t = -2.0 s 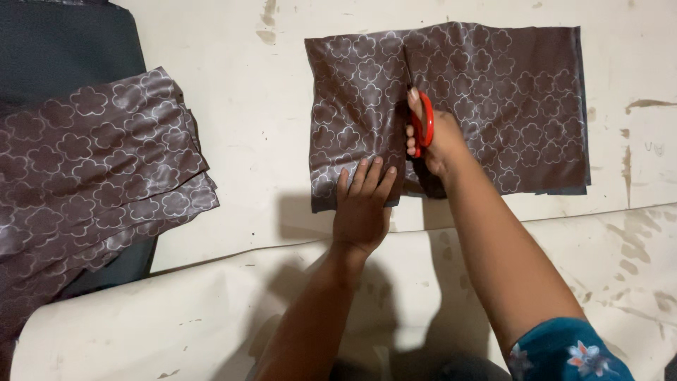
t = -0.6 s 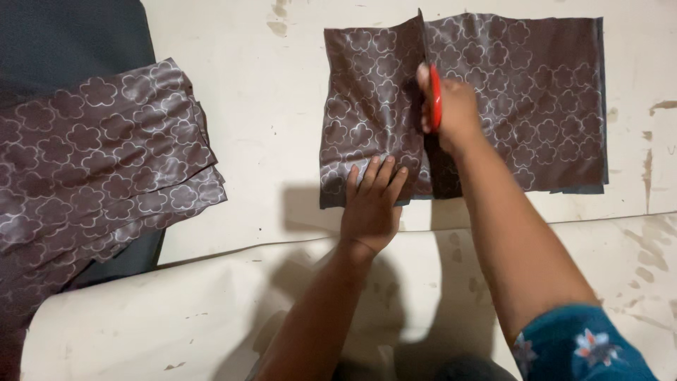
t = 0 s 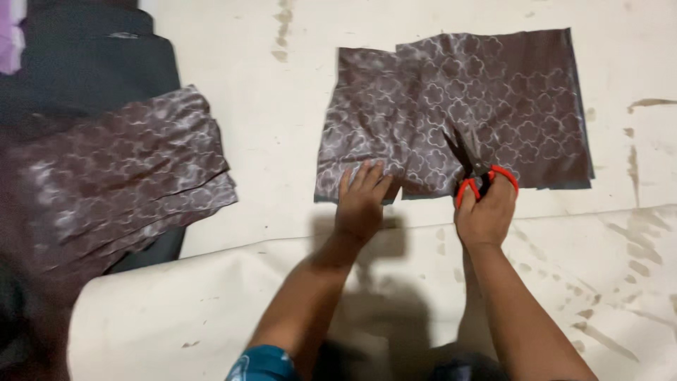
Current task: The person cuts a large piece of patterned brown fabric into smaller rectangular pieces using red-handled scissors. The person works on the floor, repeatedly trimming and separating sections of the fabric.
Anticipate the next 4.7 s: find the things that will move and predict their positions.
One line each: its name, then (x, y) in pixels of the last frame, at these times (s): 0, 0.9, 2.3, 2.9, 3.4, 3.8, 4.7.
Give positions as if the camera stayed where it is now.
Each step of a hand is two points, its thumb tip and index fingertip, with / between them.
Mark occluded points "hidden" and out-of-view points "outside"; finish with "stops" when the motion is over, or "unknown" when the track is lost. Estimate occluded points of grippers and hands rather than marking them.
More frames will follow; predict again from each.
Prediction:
red-handled scissors: (478, 169) (479, 168) (478, 174) (446, 244) (425, 243) (419, 230) (504, 282)
large brown flower-patterned fabric piece: (495, 113) (498, 115) (431, 115) (430, 113) (430, 114) (430, 114) (427, 156)
brown flower-patterned fabric rectangle: (364, 122) (143, 138) stops
left hand: (378, 190)/(389, 171) (354, 195)/(346, 177) (387, 166)/(387, 169) (402, 163)/(396, 178) (401, 166)/(395, 172) (403, 162)/(394, 172) (384, 194)/(387, 201)
right hand: (469, 187)/(492, 171) (466, 182)/(493, 168) (466, 186)/(493, 169) (449, 237)/(428, 243) (434, 239)/(409, 257) (424, 224)/(402, 234) (527, 268)/(475, 261)

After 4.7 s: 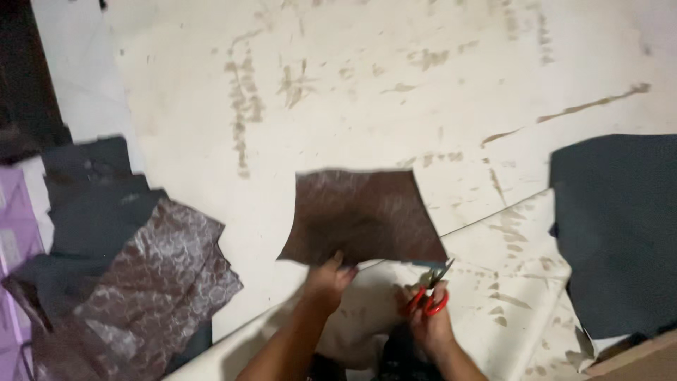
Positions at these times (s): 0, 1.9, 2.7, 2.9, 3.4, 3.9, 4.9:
red-handled scissors: (433, 288) hidden outside outside outside outside outside
large brown flower-patterned fabric piece: (358, 217) outside outside outside outside outside outside
left hand: (337, 251)/(343, 251) outside outside outside outside outside outside

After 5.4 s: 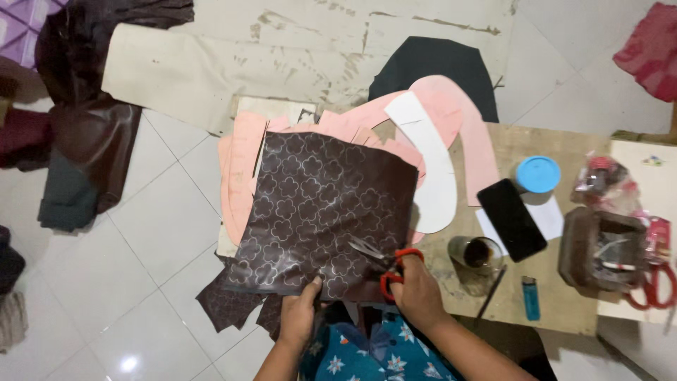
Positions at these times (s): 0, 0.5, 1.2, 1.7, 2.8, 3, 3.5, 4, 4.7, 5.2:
red-handled scissors: (387, 264) (381, 245) (397, 248) (397, 248) (397, 248) (397, 248) (398, 246) (410, 260) (433, 337) (414, 324)
large brown flower-patterned fabric piece: (326, 215) (318, 209) (330, 213) (329, 214) (316, 223) (319, 218) (328, 227) (331, 232) (341, 221) (344, 224)
drinking glass of coffee: (473, 254) (473, 254) (473, 254) (498, 244) outside outside (659, 196) stops
left hand: (317, 278)/(323, 273) (314, 268)/(321, 272) (336, 261)/(338, 284) (331, 263)/(343, 269) (320, 280)/(328, 277) (321, 278)/(328, 274) (337, 283)/(348, 281) (342, 282)/(352, 279) (367, 271)/(374, 269) (373, 279)/(379, 279)
right hand: (394, 279)/(401, 253) (387, 259)/(394, 232) (459, 249)/(504, 235) (474, 230)/(521, 206) (665, 155)/outside outside (410, 247)/(416, 225) (419, 250)/(420, 238) (434, 321)/(421, 324) (416, 304)/(403, 311)

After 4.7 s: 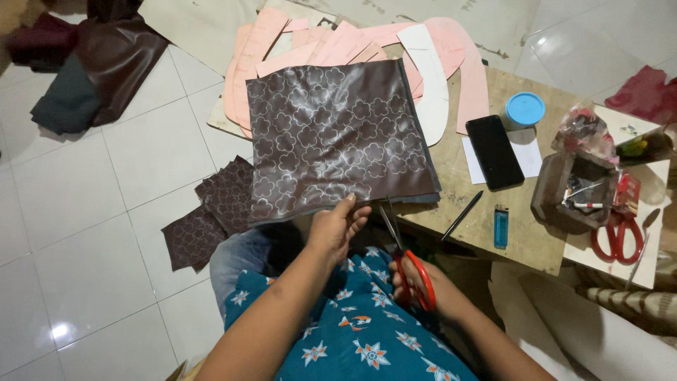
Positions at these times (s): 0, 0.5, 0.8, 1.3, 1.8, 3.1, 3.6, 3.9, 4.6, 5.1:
red-handled scissors: (403, 256) (388, 232) (393, 237) (393, 229) (393, 230) (391, 215) (393, 214) (394, 213) (385, 189) (383, 191)
large brown flower-patterned fabric piece: (338, 140) (341, 145) (341, 148) (351, 155) (351, 154) (354, 156) (353, 156) (352, 156) (342, 157) (341, 155)
left hand: (352, 195)/(358, 199) (355, 204)/(361, 211) (353, 207)/(360, 213) (359, 215)/(368, 224) (359, 214)/(369, 224) (356, 216)/(368, 221) (353, 216)/(364, 219) (347, 213)/(357, 211) (338, 210)/(342, 201) (338, 210)/(341, 201)
right hand: (406, 259)/(392, 269) (392, 233)/(378, 247) (394, 239)/(384, 257) (398, 227)/(381, 244) (399, 227)/(381, 246) (398, 211)/(383, 229) (406, 212)/(392, 231) (409, 210)/(387, 233) (395, 182)/(375, 206) (394, 184)/(379, 206)

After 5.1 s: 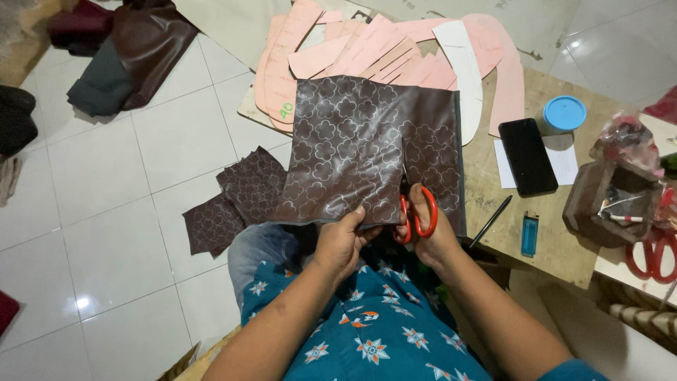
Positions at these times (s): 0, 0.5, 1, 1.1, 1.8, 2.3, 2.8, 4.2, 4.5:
red-handled scissors: (410, 192) (412, 193) (414, 173) (415, 174) (415, 176) (415, 156) (418, 136) (420, 132) (436, 125)
large brown flower-patterned fabric piece: (367, 153) (368, 153) (368, 153) (368, 153) (366, 155) (361, 155) (354, 154) (347, 119) (335, 105)
left hand: (361, 208)/(364, 199) (362, 210)/(364, 200) (364, 211)/(367, 197) (364, 211)/(368, 198) (364, 212)/(366, 199) (368, 211)/(371, 199) (364, 210)/(369, 199) (336, 177)/(330, 175) (331, 175)/(313, 183)
right hand: (420, 186)/(402, 206) (421, 191)/(402, 211) (423, 163)/(407, 184) (425, 164)/(409, 186) (423, 169)/(409, 192) (415, 146)/(388, 156) (418, 127)/(389, 140) (415, 129)/(403, 143) (442, 118)/(415, 130)

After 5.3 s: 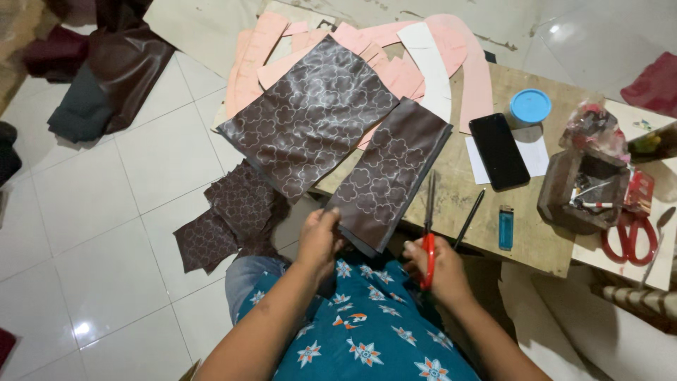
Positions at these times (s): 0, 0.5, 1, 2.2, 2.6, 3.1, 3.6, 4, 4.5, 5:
red-handled scissors: (428, 237) (446, 221) (458, 169) (411, 170) (419, 169) (432, 221) (412, 193) (390, 257) (378, 261) (362, 240)
narrow brown flower-patterned fabric strip: (389, 175) (424, 196) (427, 127) (378, 134) (379, 131) (356, 204) (356, 176) (378, 174) (364, 169) (375, 175)
left hand: (337, 213)/(338, 211) (352, 225)/(354, 221) (301, 187)/(299, 189) (346, 184)/(341, 174) (358, 175)/(360, 178) (324, 171)/(331, 169) (307, 190)/(318, 187) (334, 194)/(340, 193) (321, 191)/(323, 188) (333, 204)/(333, 202)
right hand: (410, 245)/(414, 246) (419, 231)/(432, 217) (434, 172)/(453, 145) (402, 188)/(424, 175) (402, 182)/(411, 182) (419, 246)/(423, 219) (411, 211)/(421, 187) (394, 264)/(383, 269) (384, 263)/(371, 277) (367, 241)/(354, 259)

